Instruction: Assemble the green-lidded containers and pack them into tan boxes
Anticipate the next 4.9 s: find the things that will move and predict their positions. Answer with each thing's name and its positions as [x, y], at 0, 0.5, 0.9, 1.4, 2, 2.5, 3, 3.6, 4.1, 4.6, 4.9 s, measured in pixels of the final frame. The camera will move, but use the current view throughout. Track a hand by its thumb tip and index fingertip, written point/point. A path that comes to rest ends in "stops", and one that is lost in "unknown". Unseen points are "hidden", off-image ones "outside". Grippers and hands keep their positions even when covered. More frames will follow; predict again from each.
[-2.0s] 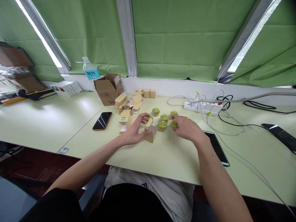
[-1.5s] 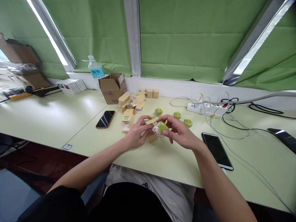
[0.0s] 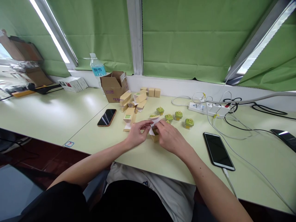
small tan cardboard box: [155, 134] [156, 133] [156, 134] [156, 135] [155, 137] [155, 136] [155, 135] [155, 133] [140, 78] [140, 85] [141, 88]
left hand: [151, 127]/[154, 123] [153, 126]/[151, 120] [153, 127]/[153, 125] [153, 134]/[155, 128] [152, 134]/[153, 135] [150, 134]/[151, 137] [150, 134]/[151, 137] [156, 141]/[156, 125] [139, 83]/[137, 77] [143, 91]/[139, 84] [143, 94]/[139, 87]
right hand: [162, 132]/[155, 132] [161, 127]/[162, 121] [160, 130]/[160, 126] [157, 130]/[160, 129] [159, 133]/[159, 135] [158, 134]/[159, 138] [162, 134]/[159, 137] [168, 122]/[167, 124] [170, 119]/[168, 124] [164, 126]/[164, 131] [163, 127]/[162, 131]

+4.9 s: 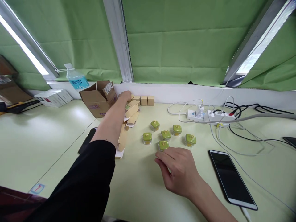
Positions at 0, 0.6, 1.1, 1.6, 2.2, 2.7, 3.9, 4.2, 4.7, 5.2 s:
small tan cardboard box: [122, 138] [122, 138] [122, 138] [121, 134] [153, 141] [154, 141] [151, 141] [150, 142] [149, 139] [147, 138]
left hand: [135, 104]/[130, 96] [129, 100]/[129, 95] [134, 133]/[132, 124] [121, 141]/[118, 129] [148, 154]/[149, 135] [147, 152]/[150, 144] [149, 157]/[145, 140] [149, 158]/[144, 141] [151, 153]/[143, 143] [145, 149]/[139, 122]
right hand: [159, 158]/[159, 164] [164, 151]/[164, 158] [181, 138]/[178, 138] [164, 144]/[163, 146] [158, 153]/[150, 139] [160, 152]/[154, 146] [156, 155]/[149, 144] [153, 159]/[148, 147] [152, 157]/[148, 149] [160, 153]/[154, 143]

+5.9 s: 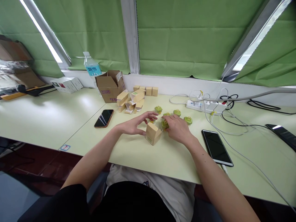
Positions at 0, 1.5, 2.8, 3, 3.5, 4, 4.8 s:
green-lidded container: [165, 124] [155, 124] [155, 131] [156, 131] hidden hidden hidden
left hand: [149, 136]/[159, 116] [153, 128]/[153, 129] [150, 126]/[156, 119] [151, 127]/[154, 121] [152, 127]/[153, 124] [151, 134]/[154, 128] [150, 131]/[151, 133]
right hand: [169, 128]/[163, 118] [156, 131]/[155, 119] [161, 128]/[156, 130] [166, 121]/[163, 118] [158, 130]/[159, 125] [158, 130]/[160, 130] [159, 130]/[157, 133]

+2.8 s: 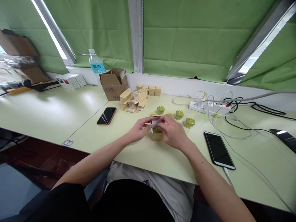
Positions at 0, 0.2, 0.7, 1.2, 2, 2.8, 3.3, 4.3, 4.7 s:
small tan cardboard box: [157, 133] [158, 132] [157, 133] [158, 134] [156, 132] [156, 131] [167, 90] [163, 91] [162, 91]
left hand: [153, 126]/[159, 119] [153, 126]/[157, 121] [154, 127]/[156, 124] [153, 134]/[157, 128] [152, 131]/[153, 132] [155, 137]/[159, 126] [164, 94]/[167, 87] [166, 102]/[167, 96] [166, 102]/[165, 92]
right hand: [163, 128]/[158, 129] [169, 121]/[165, 118] [161, 129]/[162, 124] [160, 129]/[162, 130] [161, 130]/[159, 133] [171, 118]/[170, 121] [170, 119]/[168, 122] [164, 125]/[164, 130] [165, 126]/[164, 130]

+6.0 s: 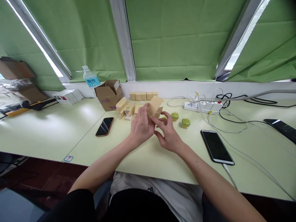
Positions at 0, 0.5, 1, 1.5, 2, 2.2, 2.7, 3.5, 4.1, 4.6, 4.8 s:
small tan cardboard box: [155, 107] [156, 115] [157, 118] [158, 117] [155, 118] [155, 118] [153, 118] [138, 125] [148, 138] stops
green-lidded container: [151, 123] [151, 123] [151, 123] [151, 123] [151, 123] [151, 123] [151, 123] [151, 123] [165, 122] [159, 125] [155, 129]
left hand: [154, 118]/[149, 104] [148, 122]/[152, 110] [154, 124]/[157, 116] [159, 133]/[158, 113] [155, 125]/[154, 115] [155, 125]/[154, 115] [149, 120]/[145, 105] [136, 129]/[141, 117] [145, 138]/[152, 117] [154, 130]/[158, 119] [153, 125]/[155, 120]
right hand: [156, 130]/[149, 117] [158, 127]/[159, 114] [159, 124]/[161, 116] [159, 124]/[162, 115] [159, 126]/[159, 115] [156, 129]/[159, 116] [154, 129]/[157, 119] [154, 126]/[150, 116] [164, 125]/[163, 119] [158, 130]/[160, 118] [153, 135]/[155, 122]

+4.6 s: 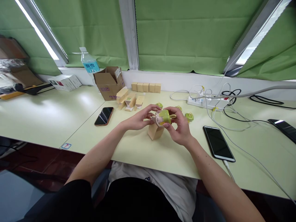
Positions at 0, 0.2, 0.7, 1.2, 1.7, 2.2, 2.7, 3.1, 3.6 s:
green-lidded container: [163, 118] [158, 121] [157, 120] [164, 121] [162, 126] [158, 126] hidden hidden hidden
left hand: [156, 122]/[161, 111] [156, 118]/[158, 112] [151, 122]/[156, 122] [155, 122]/[160, 121] [154, 121]/[162, 118] [151, 119]/[158, 117] [154, 121]/[153, 110] [152, 121]/[154, 120] [154, 125]/[154, 121]
right hand: [162, 122]/[164, 110] [156, 128]/[158, 114] [154, 127]/[156, 114] [162, 126]/[159, 116] [166, 124]/[163, 128] [167, 119]/[162, 121] [160, 122]/[163, 112] [161, 121]/[162, 121] [162, 124]/[160, 126]

